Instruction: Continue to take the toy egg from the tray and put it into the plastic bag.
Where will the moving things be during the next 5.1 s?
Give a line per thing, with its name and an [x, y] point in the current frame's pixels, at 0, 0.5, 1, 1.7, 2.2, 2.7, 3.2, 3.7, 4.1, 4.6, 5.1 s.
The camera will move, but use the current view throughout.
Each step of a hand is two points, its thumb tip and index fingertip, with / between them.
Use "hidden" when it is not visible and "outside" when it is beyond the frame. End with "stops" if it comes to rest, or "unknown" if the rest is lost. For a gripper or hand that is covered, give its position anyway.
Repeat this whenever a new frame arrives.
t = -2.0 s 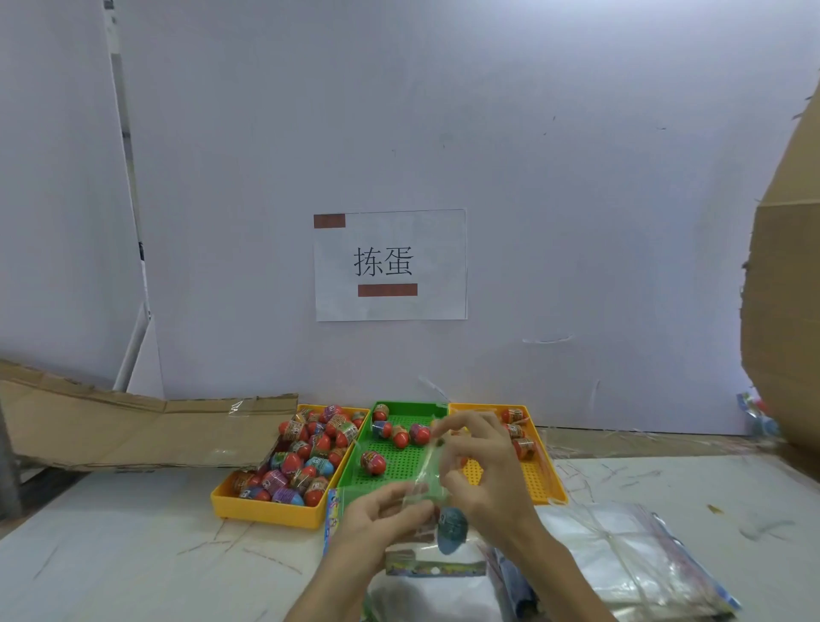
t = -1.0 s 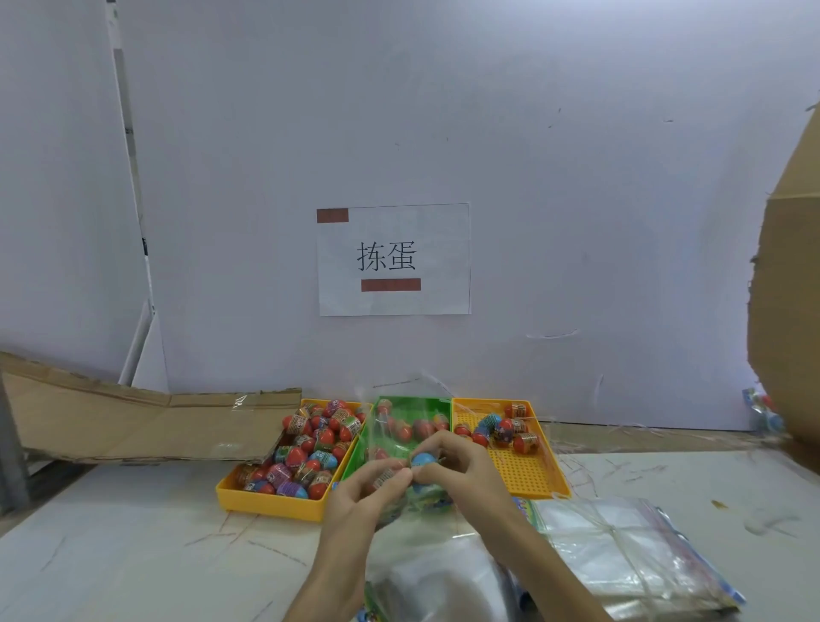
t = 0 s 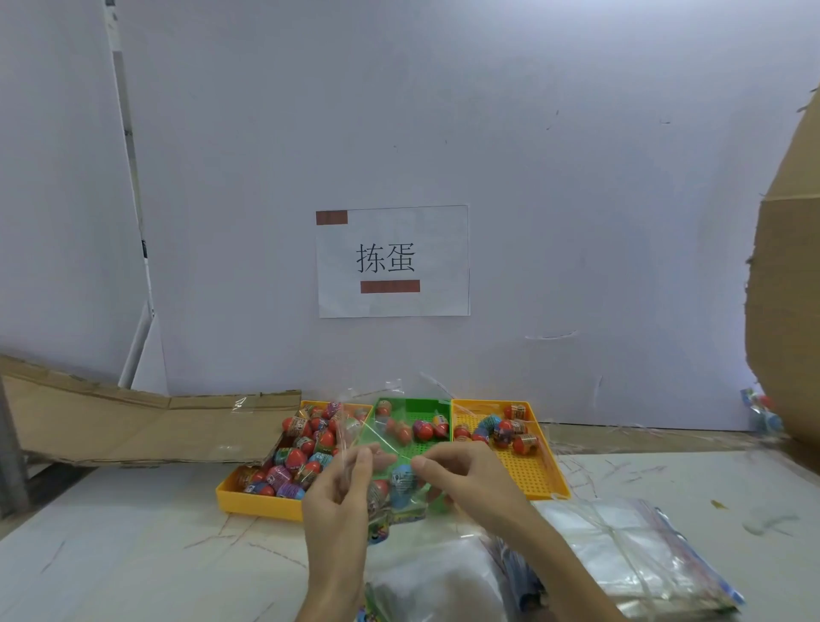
clear plastic bag with toy eggs: [388, 472] [385, 479] [393, 480] [397, 478] [413, 474] [428, 483] [428, 493] [431, 499] [435, 497] [422, 492] [413, 507]
red toy egg with gold wrapper: hidden [477, 437] [479, 444] [491, 447] [491, 395] [449, 418] [439, 437] [441, 435] [426, 459] [404, 458] [397, 464]
left hand: [366, 447]/[385, 444] [363, 451]/[379, 451] [372, 454]/[386, 452] [374, 452]/[384, 447] [405, 464]/[411, 455] [420, 471]/[422, 451] [417, 474]/[421, 451] [420, 476]/[427, 454] [448, 498]/[440, 472] [418, 482]/[415, 467] [408, 468]/[412, 462]
right hand: [410, 458]/[406, 476] [470, 446]/[465, 426] [457, 466]/[458, 442] [466, 445]/[474, 446] [502, 388]/[480, 389] [461, 421]/[443, 397] [449, 425]/[434, 433] [448, 427]/[432, 429] [430, 449]/[414, 445] [466, 408]/[455, 377] [419, 470]/[417, 469]

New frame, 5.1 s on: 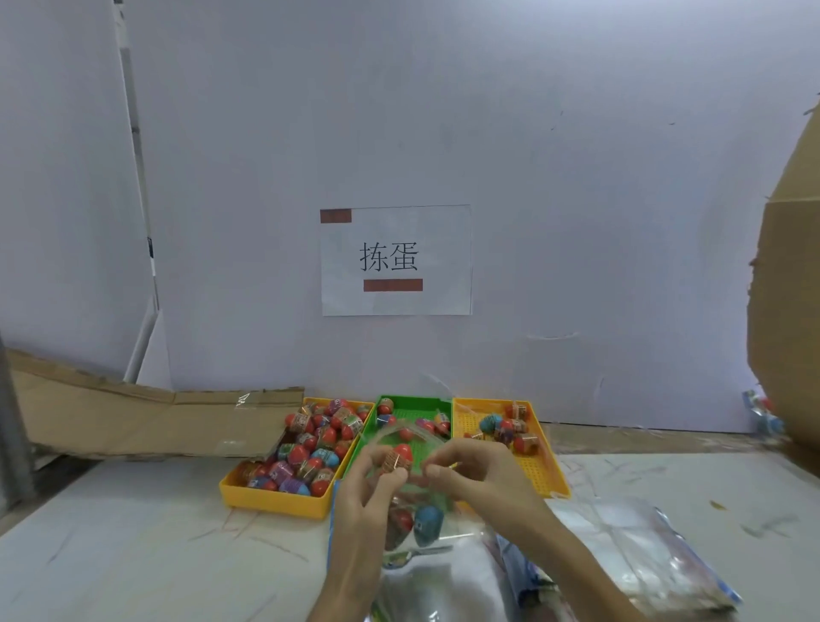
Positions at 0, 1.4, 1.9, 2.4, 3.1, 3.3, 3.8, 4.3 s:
clear plastic bag with toy eggs: [414, 503] [431, 508] [416, 493] [418, 491] [410, 498] [413, 498] [408, 496] [406, 484]
red toy egg with gold wrapper: [398, 460] [413, 485] [385, 474] [394, 469] [392, 480] stops
left hand: [410, 464]/[414, 459] [446, 481]/[439, 473] [420, 468]/[402, 445] [425, 470]/[430, 467] [421, 476]/[428, 473] [421, 474]/[428, 466] [419, 479]/[424, 470] [415, 475]/[417, 472]
right hand: [421, 467]/[419, 466] [444, 459]/[452, 464] [424, 470]/[431, 483] [425, 466]/[432, 473] [419, 496]/[433, 491] [418, 495]/[434, 486] [421, 484]/[431, 471] [465, 470]/[456, 464]

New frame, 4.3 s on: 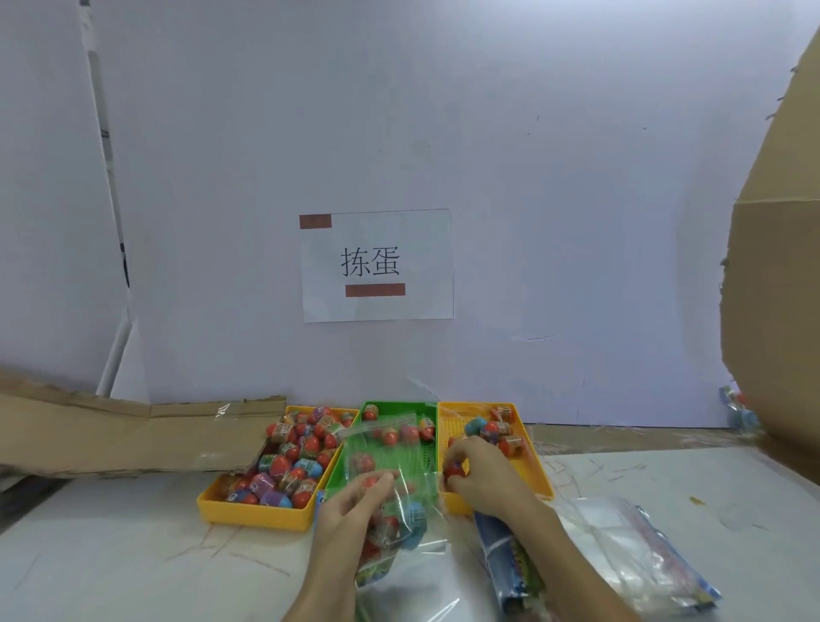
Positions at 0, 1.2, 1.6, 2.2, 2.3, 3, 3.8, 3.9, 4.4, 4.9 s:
clear plastic bag with toy eggs: [388, 492] [398, 500] [400, 498] [393, 487] [394, 487] [387, 504] [445, 447] [447, 445] [455, 475] [467, 495]
red toy egg with gold wrapper: [373, 485] [382, 495] [380, 493] [368, 474] [368, 472] [365, 499] [427, 437] [431, 440] hidden hidden
red toy egg with blue wrapper: [454, 475] [413, 447] [415, 488] [399, 473] [398, 474] [392, 492] [454, 440] [455, 443] [454, 470] [471, 484]
left hand: [397, 483]/[400, 479] [414, 488]/[413, 476] [407, 482]/[411, 476] [387, 465]/[396, 452] [383, 462]/[391, 449] [351, 459]/[364, 451] [422, 397]/[433, 399] [427, 405]/[437, 403] [450, 430]/[469, 427] [464, 442]/[485, 430]
right hand: [450, 475]/[441, 470] [421, 455]/[411, 436] [410, 436]/[400, 452] [418, 443]/[418, 452] [419, 442]/[419, 451] [423, 464]/[424, 463] [491, 420]/[500, 402] [501, 412]/[503, 403] [463, 437]/[453, 418] [467, 437]/[463, 422]

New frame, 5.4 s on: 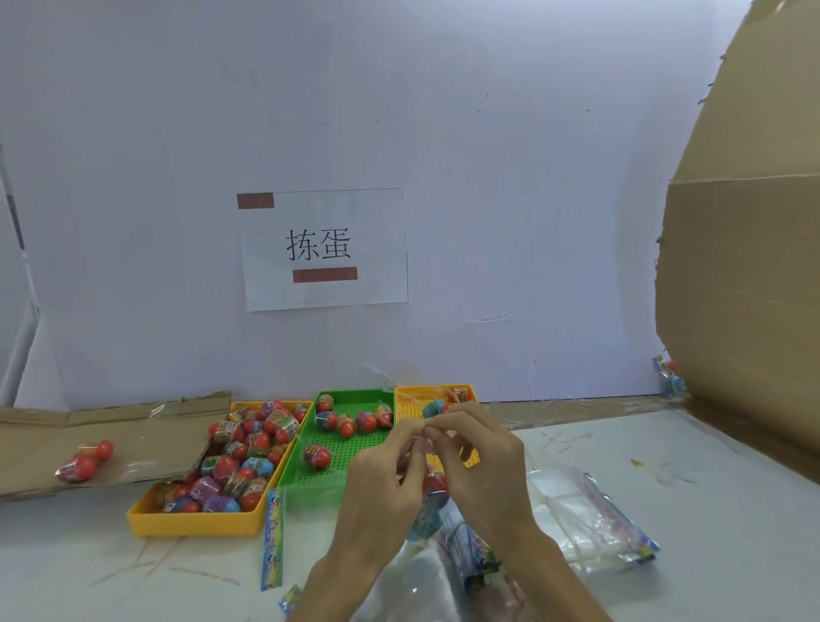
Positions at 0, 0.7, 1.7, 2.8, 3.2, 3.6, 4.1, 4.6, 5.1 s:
clear plastic bag with toy eggs: [429, 495] [432, 494] [374, 469] [397, 466] [412, 446] [415, 451] [407, 453] stops
red toy egg with gold wrapper: hidden hidden [365, 464] [387, 462] [395, 435] [395, 435] [393, 441] hidden hidden
red toy egg with blue wrapper: [436, 489] [443, 490] [390, 465] [413, 452] [417, 430] [424, 438] [419, 431] stops
left hand: [426, 439]/[445, 432] [418, 434]/[430, 438] [343, 416]/[357, 416] [364, 413]/[377, 412] [392, 411]/[396, 405] [412, 436]/[403, 423] [394, 416]/[396, 421] [389, 430]/[397, 421] [380, 427]/[386, 417]
right hand: [430, 426]/[425, 427] [461, 409]/[461, 416] [471, 428]/[473, 437] [416, 433]/[421, 428] [428, 410]/[430, 415] [417, 414]/[417, 411] [430, 404]/[419, 403] [412, 431]/[414, 425] [417, 416]/[410, 410]

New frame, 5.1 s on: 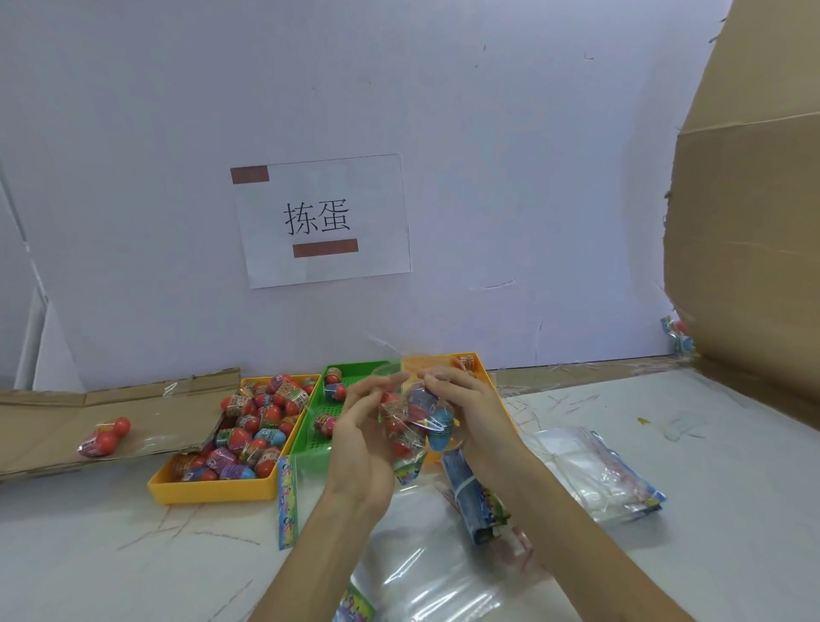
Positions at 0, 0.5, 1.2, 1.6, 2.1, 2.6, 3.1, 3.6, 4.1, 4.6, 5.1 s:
clear plastic bag with toy eggs: [418, 421] [415, 425] [419, 421] [423, 425] [429, 429] [436, 436] [443, 433] [442, 433] [432, 415] [420, 410] [411, 406]
left hand: [386, 393]/[391, 382] [383, 383]/[383, 384] [416, 391]/[424, 376] [410, 401]/[406, 398] [413, 415]/[405, 418] [396, 391]/[400, 426] [399, 403]/[405, 427] [397, 397]/[405, 423] [393, 394]/[404, 381] unknown
right hand: [422, 381]/[415, 375] [421, 378]/[407, 380] [431, 378]/[416, 378] [438, 391]/[422, 393] [441, 386]/[439, 393] [440, 405]/[445, 399] [445, 400]/[454, 395] [432, 379]/[431, 393] [432, 367]/[424, 370] unknown

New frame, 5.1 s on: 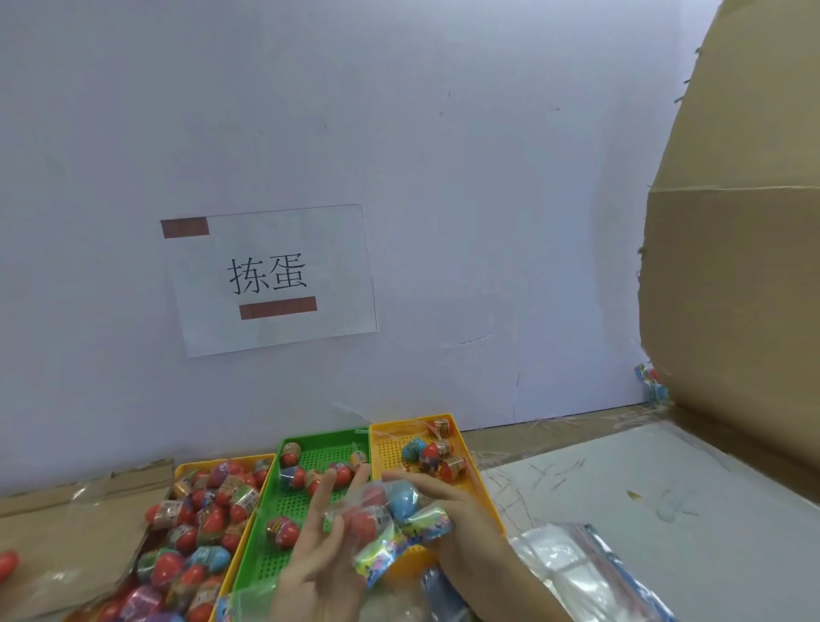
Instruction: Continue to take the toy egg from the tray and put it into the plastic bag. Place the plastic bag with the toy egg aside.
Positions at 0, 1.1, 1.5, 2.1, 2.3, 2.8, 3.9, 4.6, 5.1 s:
clear plastic bag with toy eggs: [383, 521] [389, 526] [401, 524] [414, 505] [403, 508] [391, 514] [444, 456] hidden hidden
red toy egg with gold wrapper: hidden hidden hidden [412, 464] [412, 468] [402, 474] [476, 465] hidden hidden
red toy egg with blue wrapper: hidden hidden hidden [383, 500] [378, 496] [363, 491] [453, 430] hidden hidden
right hand: [411, 514]/[379, 486] [382, 546]/[376, 489] [387, 536]/[373, 500] [429, 492]/[439, 492] [423, 483]/[422, 464] [420, 479]/[414, 497] [481, 448]/[475, 443] [505, 418]/[487, 415] [386, 590]/[368, 583]

